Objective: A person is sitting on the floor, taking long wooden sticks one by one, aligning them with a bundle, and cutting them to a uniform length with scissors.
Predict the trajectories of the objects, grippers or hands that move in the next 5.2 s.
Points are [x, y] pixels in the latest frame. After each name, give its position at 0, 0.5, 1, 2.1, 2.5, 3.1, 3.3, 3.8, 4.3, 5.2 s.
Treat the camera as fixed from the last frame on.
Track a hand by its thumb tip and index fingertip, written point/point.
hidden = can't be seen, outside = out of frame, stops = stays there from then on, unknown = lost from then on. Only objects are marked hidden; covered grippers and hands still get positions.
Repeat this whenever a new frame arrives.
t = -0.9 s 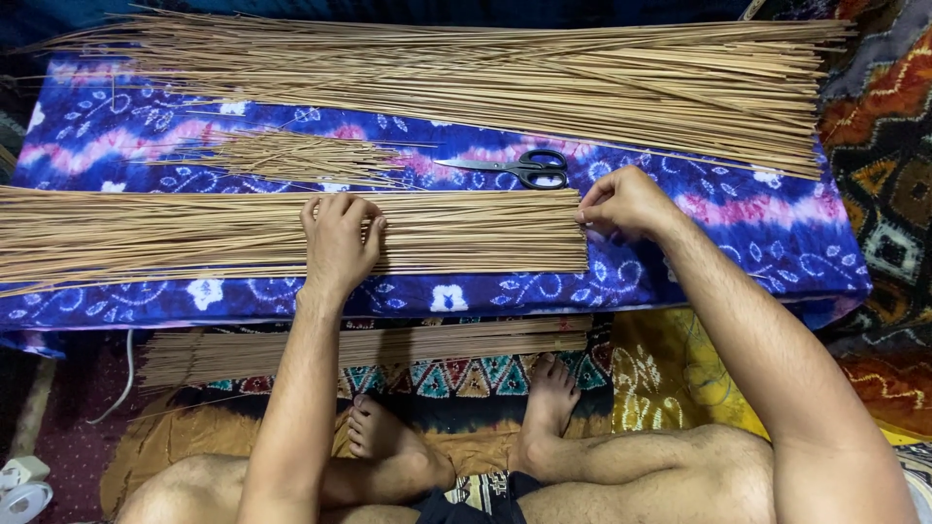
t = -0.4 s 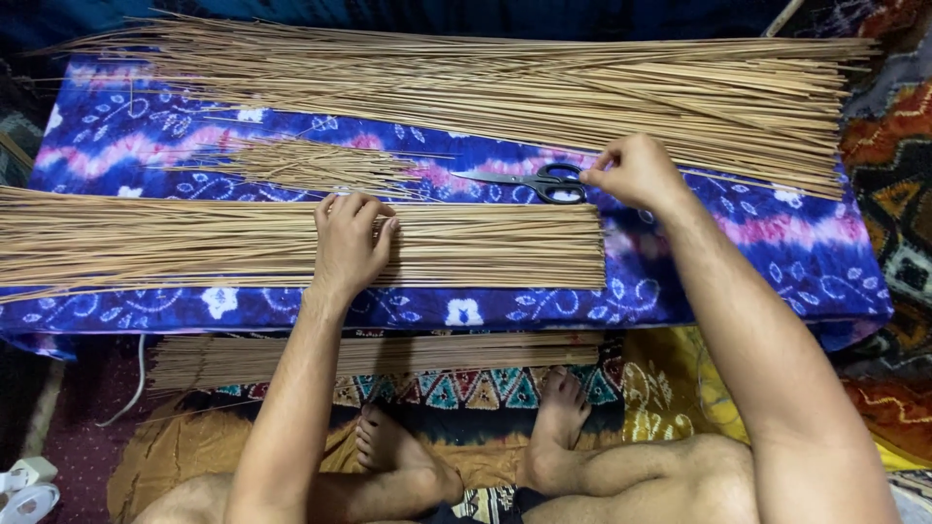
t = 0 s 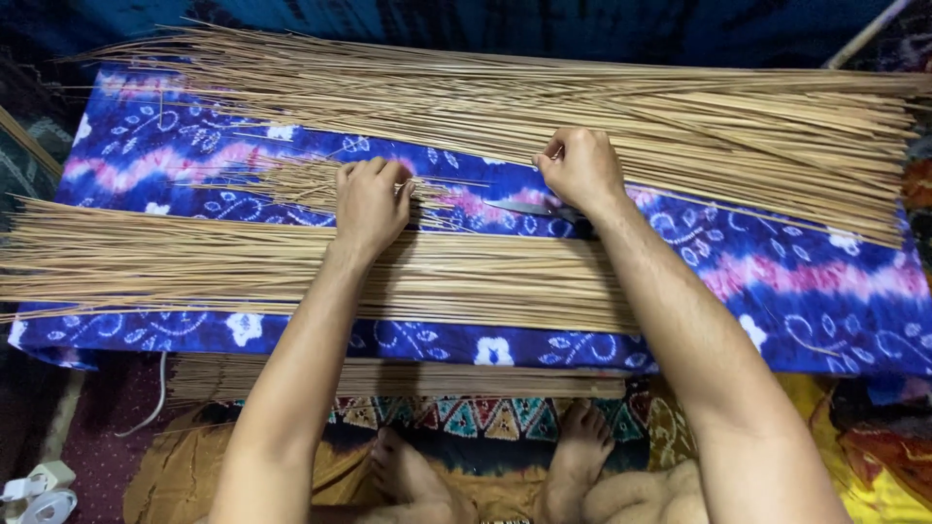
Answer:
long thin wooden stick: hidden hidden [461, 120] [442, 209] [451, 215] [368, 216] [361, 212] [345, 210] [315, 221] [347, 213]
left hand: [414, 187]/[407, 181] [419, 116]/[418, 109] [405, 105]/[416, 100] [377, 231]/[388, 227] [487, 231]/[494, 231] [499, 247]/[502, 241] [480, 234]/[479, 235] [471, 233]/[474, 229] [464, 229]/[464, 227] [446, 231]/[453, 228]
right hand: [543, 160]/[547, 157] [530, 150]/[533, 147] [545, 144]/[553, 152] [615, 201]/[616, 197] [531, 238]/[538, 238] [542, 244]/[545, 244] [549, 252]/[546, 249] [594, 227]/[601, 228] [613, 230]/[611, 224] [655, 239]/[652, 230]

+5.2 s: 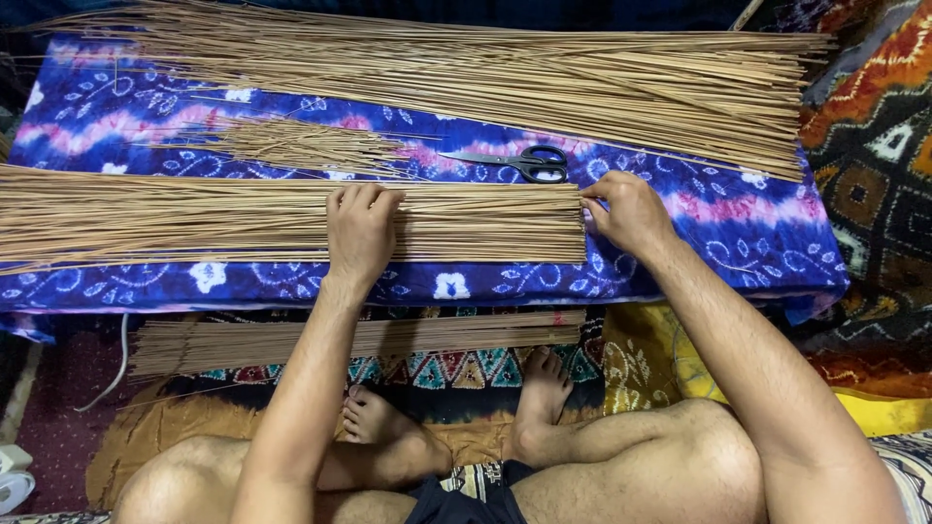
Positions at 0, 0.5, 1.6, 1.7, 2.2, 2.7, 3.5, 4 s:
long thin wooden stick: [291, 188] [290, 192] [299, 184] [298, 183] [297, 184] [329, 203] [383, 209] [429, 205]
left hand: [392, 204]/[398, 200] [393, 206]/[399, 203] [384, 180]/[385, 181] [387, 182]/[386, 184] [387, 181]/[386, 185] [450, 218]/[453, 222] [446, 222]/[444, 224] [405, 202]/[402, 203]
right hand: [589, 205]/[587, 197] [591, 211]/[587, 205] [593, 157]/[599, 150] [594, 158]/[600, 148] [587, 179]/[597, 152] [486, 233]/[481, 226] [481, 236]/[477, 236] [513, 237]/[512, 238]

